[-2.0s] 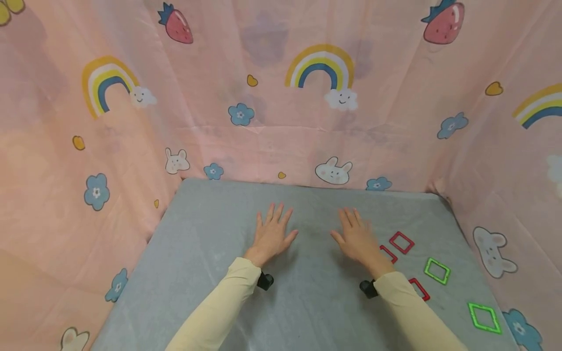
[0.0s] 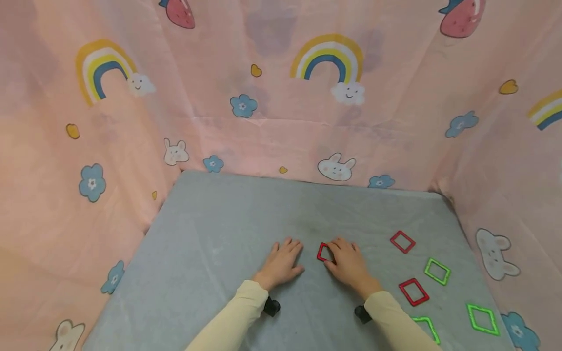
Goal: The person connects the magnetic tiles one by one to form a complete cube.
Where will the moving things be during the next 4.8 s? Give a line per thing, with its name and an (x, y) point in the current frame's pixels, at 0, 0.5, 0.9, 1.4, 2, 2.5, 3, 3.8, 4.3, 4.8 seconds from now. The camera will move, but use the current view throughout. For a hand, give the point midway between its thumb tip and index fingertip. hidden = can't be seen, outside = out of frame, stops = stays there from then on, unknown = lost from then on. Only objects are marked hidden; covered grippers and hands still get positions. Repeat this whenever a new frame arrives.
red square magnetic tile: (328, 253) (315, 257) stops
red square magnetic tile: (414, 292) (414, 292) (414, 292) (414, 292) (414, 289) (413, 289) (406, 280) (362, 262) (340, 260) (330, 258)
right hand: (334, 253) (323, 257) (323, 258) (369, 259) (416, 288) (419, 290) (411, 283) (368, 262) (346, 258) (336, 256)

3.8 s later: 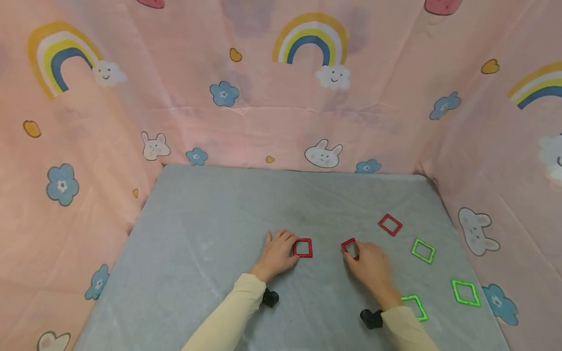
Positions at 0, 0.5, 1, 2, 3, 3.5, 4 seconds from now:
red square magnetic tile: (352, 249) (330, 248) (321, 247) (310, 245) (307, 241) (307, 238) (303, 236)
left hand: (307, 246) (306, 246) (306, 246) (306, 245) (317, 238) (312, 238) (308, 235)
right hand: (358, 248) (336, 245) (326, 245) (317, 241) (319, 242) (339, 241) (399, 267)

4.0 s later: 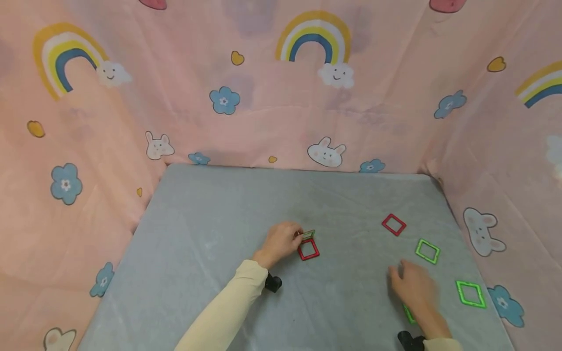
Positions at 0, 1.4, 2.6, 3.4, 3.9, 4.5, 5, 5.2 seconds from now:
green square magnetic tile: (412, 312) (405, 294) (342, 248) (322, 245) stops
right hand: (402, 267) (409, 289) (348, 244) (327, 238) (323, 238) (338, 238) (377, 243) (393, 245)

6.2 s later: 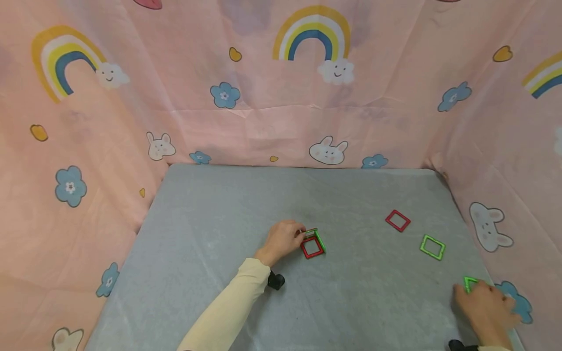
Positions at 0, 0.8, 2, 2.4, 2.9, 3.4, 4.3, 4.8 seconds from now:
red square magnetic tile: (309, 233) (309, 233) (305, 245) stops
green square magnetic tile: (477, 289) (472, 288) (438, 270) (418, 261) (386, 253) (353, 250) (324, 246) (324, 248)
right hand: (476, 290) (478, 297) (446, 276) (427, 263) (393, 261) (360, 253) (332, 245) (334, 244)

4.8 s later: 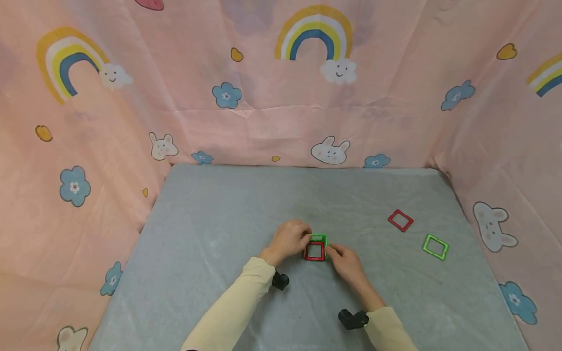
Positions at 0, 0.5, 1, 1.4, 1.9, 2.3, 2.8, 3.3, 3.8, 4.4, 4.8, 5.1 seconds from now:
red square magnetic tile: (306, 249) (306, 249) (306, 249) (306, 249) (306, 249) (306, 249) (306, 249) (306, 251) (308, 254) (315, 255) stops
green square magnetic tile: (317, 238) (318, 238) (318, 238) (318, 238) (318, 238) (317, 238) (317, 238) (317, 238) (315, 237) (309, 241) (306, 245) (307, 247)
green square magnetic tile: (326, 248) (327, 248) (327, 248) (327, 248) (326, 248) (326, 248) (326, 248) (327, 247) (327, 244) (321, 237) stops
green square magnetic tile: (436, 247) (436, 247) (436, 247) (435, 247) (436, 246) (435, 246) (433, 248) (426, 242) (410, 242) (397, 243) (389, 242) (384, 243)
right hand: (336, 244) (365, 244) (412, 247) (437, 245) (444, 244) (443, 247) (443, 250) (433, 248) (416, 244) (406, 245) (399, 245) (393, 244)

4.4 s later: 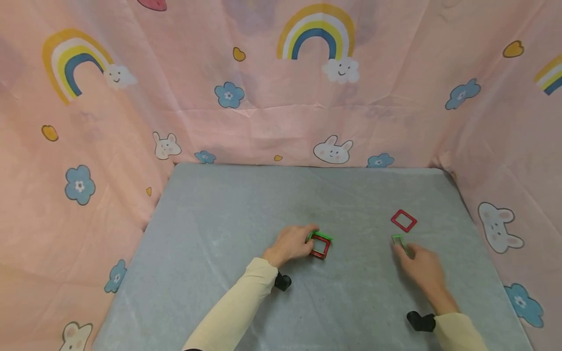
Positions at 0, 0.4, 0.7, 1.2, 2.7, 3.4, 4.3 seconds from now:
green square magnetic tile: (400, 244) (392, 243) (386, 243) (371, 243) (330, 245) stops
right hand: (409, 245) (402, 245) (396, 245) (380, 245) (342, 248) (344, 244) (408, 227)

